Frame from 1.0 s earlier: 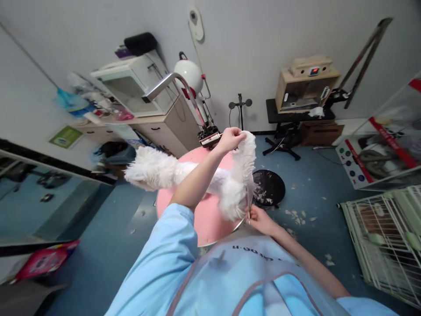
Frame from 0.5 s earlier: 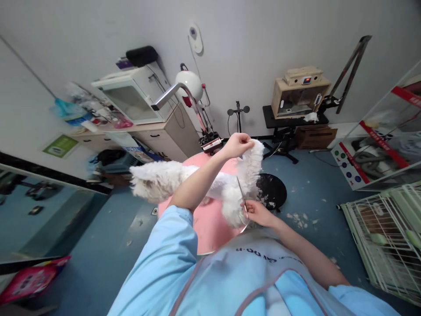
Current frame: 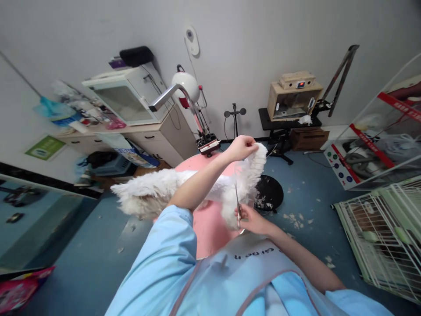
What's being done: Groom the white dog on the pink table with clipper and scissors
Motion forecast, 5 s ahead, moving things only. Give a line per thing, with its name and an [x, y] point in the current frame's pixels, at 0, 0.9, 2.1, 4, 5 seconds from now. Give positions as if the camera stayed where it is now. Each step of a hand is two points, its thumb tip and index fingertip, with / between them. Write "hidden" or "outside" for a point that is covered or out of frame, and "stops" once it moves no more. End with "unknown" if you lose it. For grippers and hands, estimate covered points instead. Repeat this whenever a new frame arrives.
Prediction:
metal grooming scissors: [238, 205] [307, 178] [296, 209] [278, 195] [282, 179]
fluffy white dog: [184, 186] [214, 186] [211, 190] [208, 186] [215, 181]
left hand: [256, 148]/[253, 152] [294, 203]/[300, 209] [283, 219]/[288, 227] [277, 218]/[279, 223] [280, 179]/[272, 183]
right hand: [237, 226]/[237, 216] [295, 195]/[304, 198] [313, 223]/[306, 217] [284, 209]/[283, 206] [276, 178]/[277, 183]

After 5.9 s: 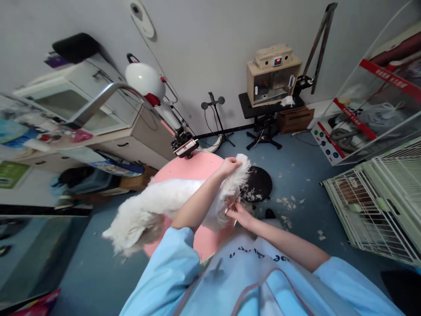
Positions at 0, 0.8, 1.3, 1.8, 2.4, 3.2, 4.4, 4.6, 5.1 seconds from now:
metal grooming scissors: [234, 204] [239, 194] [246, 182] [242, 184] [229, 176] [222, 180] [217, 170] [214, 180] [222, 185]
fluffy white dog: [174, 198] [177, 199] [175, 211] [170, 211] [166, 210] [160, 214] [157, 216] [156, 216] [159, 214]
left hand: [242, 164]/[237, 165] [243, 166]/[238, 168] [244, 168]/[238, 170] [230, 161]/[227, 164] [213, 153]/[211, 155] [190, 161]/[187, 163] [185, 166]/[181, 171] [183, 162]/[179, 165] [176, 153]/[175, 154]
right hand: [224, 210]/[227, 206] [232, 202]/[236, 196] [242, 197]/[243, 191] [239, 195]/[240, 188] [229, 188]/[227, 185] [222, 191]/[221, 187] [225, 178]/[219, 178] [222, 188]/[216, 182] [224, 195]/[223, 193]

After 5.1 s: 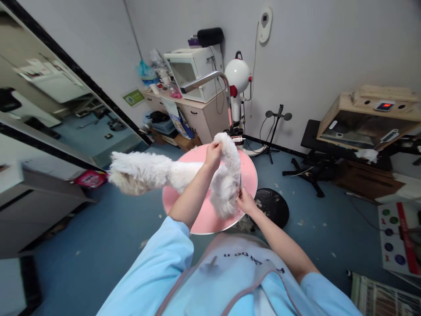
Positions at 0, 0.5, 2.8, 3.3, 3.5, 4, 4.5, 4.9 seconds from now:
metal grooming scissors: [240, 189] [242, 205] hidden [295, 211] [289, 210] [272, 209] [262, 205] [263, 210]
fluffy white dog: [185, 176] [191, 179] [191, 179] [191, 179] [191, 179] [199, 177] stops
left hand: [226, 141]/[224, 141] [235, 156]/[234, 151] [218, 262]/[217, 267] [202, 237]/[198, 238] [210, 201]/[208, 201] [230, 188]/[234, 190] unknown
right hand: [237, 198]/[237, 195] [234, 216]/[239, 210] unknown

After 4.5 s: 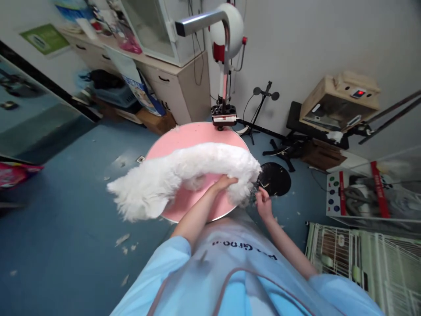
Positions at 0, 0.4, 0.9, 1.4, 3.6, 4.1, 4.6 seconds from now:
metal grooming scissors: [261, 188] [263, 193] [260, 187] [254, 187] [228, 210] [207, 186] [214, 199]
fluffy white dog: [195, 165] [193, 166] [195, 163] [196, 161] hidden [203, 178] [205, 182]
right hand: [255, 196]/[253, 191] [252, 192]/[251, 195] [246, 192]/[244, 194] [241, 188]/[243, 192] [223, 219]/[224, 211] [222, 188]/[215, 185] [205, 199]/[207, 200]

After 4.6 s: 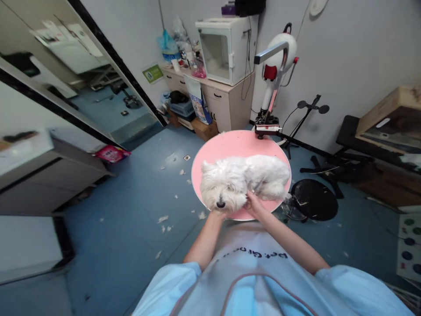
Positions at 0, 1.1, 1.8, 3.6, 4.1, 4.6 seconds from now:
metal grooming scissors: [251, 195] [239, 194] [235, 180] [232, 188] [229, 192] [229, 194]
fluffy white dog: [246, 176] [244, 172] [243, 175] [235, 175] [233, 177] [232, 177]
right hand: [243, 193]/[244, 195] [228, 198]/[230, 197] [225, 186]/[230, 187] [218, 191]/[219, 192] [217, 190]/[217, 192] [218, 194]/[218, 196]

